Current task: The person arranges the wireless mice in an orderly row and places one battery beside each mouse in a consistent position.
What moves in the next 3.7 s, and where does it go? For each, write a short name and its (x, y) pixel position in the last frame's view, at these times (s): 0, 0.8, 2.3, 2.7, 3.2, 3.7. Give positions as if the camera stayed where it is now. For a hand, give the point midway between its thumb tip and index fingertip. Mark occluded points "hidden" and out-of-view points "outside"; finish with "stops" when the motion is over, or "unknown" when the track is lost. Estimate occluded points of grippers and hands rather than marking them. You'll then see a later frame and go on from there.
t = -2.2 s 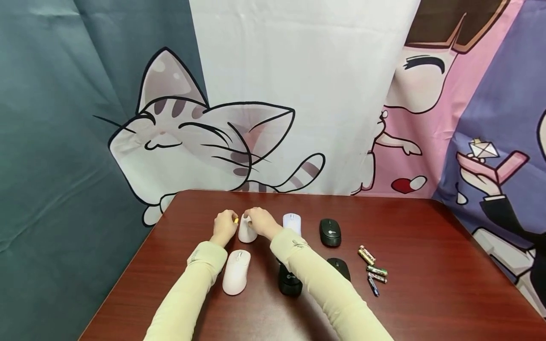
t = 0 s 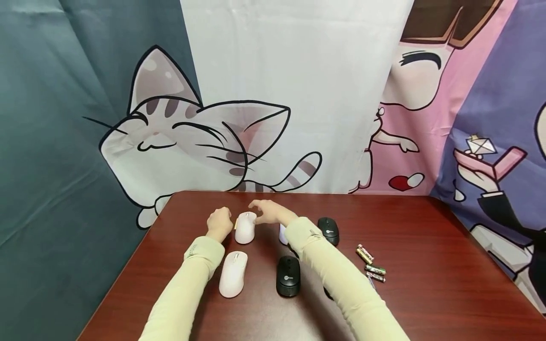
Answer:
left hand: (227, 221) (242, 214) (338, 264) (371, 287) (389, 294) (376, 287)
right hand: (251, 217) (280, 205) (369, 229) (384, 233) (392, 230) (389, 235)

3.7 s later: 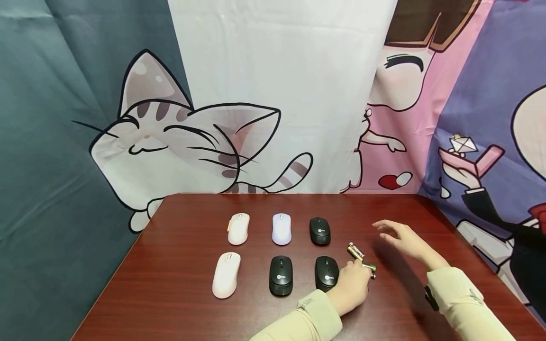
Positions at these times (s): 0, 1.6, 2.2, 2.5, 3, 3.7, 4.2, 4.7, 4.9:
blue battery: hidden hidden (343, 255) (327, 244) (301, 237) (270, 220) stops
left hand: (366, 283) (367, 295) (346, 260) (331, 248) (303, 239) (271, 221) stops
right hand: (377, 232) (368, 228) (356, 219) (342, 216) (329, 212) (301, 212) (285, 216) (278, 223) (277, 225)

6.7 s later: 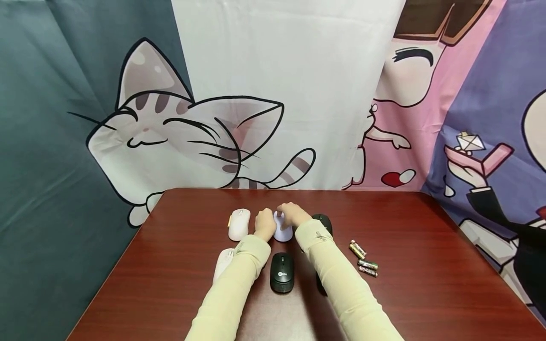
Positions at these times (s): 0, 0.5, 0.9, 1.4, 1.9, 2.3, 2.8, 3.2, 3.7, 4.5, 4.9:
left hand: (272, 221) (272, 222) (271, 219) (277, 213) (316, 227) (348, 256) (368, 270) (375, 274) (377, 279) (381, 285) (380, 273)
right hand: (279, 224) (280, 224) (281, 217) (296, 205) (323, 202) (343, 202) (364, 210) (376, 215) (378, 222) (373, 221) (369, 219)

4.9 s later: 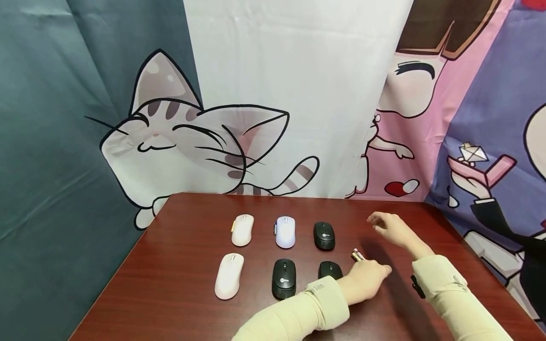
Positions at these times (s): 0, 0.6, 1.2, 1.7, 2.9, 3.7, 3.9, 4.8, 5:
left hand: (383, 281) (347, 269) (305, 245) (304, 247) (305, 237) (309, 228) (310, 230) stops
right hand: (372, 226) (367, 224) (340, 223) (323, 229) unknown

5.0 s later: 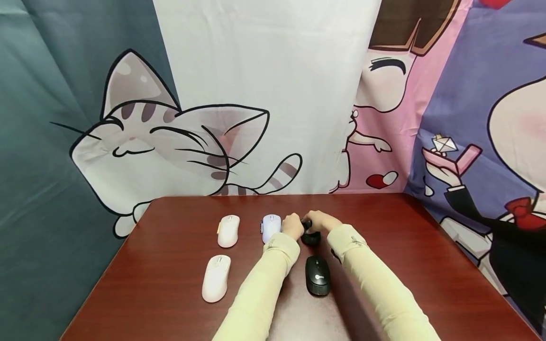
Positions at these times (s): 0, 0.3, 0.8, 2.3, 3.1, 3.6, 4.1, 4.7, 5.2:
green battery: (353, 265) (353, 265) (353, 265) hidden hidden hidden (328, 244) (285, 253) (255, 251)
left hand: (299, 227) (299, 226) (309, 220) (365, 268) (362, 265) (351, 260) (330, 248) (287, 256) (255, 253)
right hand: (305, 228) (305, 218) (329, 206) (372, 218) (369, 218) (366, 219) (361, 218) (352, 216) (339, 216)

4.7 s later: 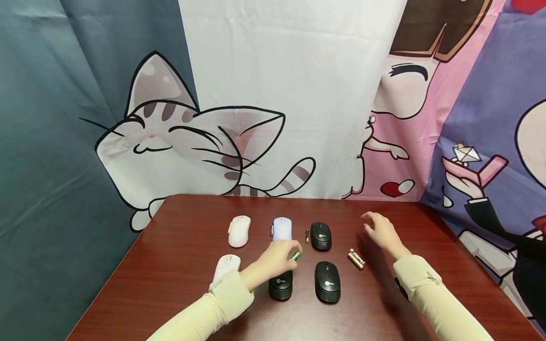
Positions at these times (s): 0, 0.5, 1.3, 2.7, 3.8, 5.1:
green battery: (295, 257) (265, 252) (213, 256) (211, 267) (212, 273) (213, 276)
left hand: (297, 259) (266, 255) (212, 258) (211, 272) (212, 271) (208, 240)
right hand: (365, 222) (352, 222) (308, 228) (224, 276) (224, 277) (274, 229)

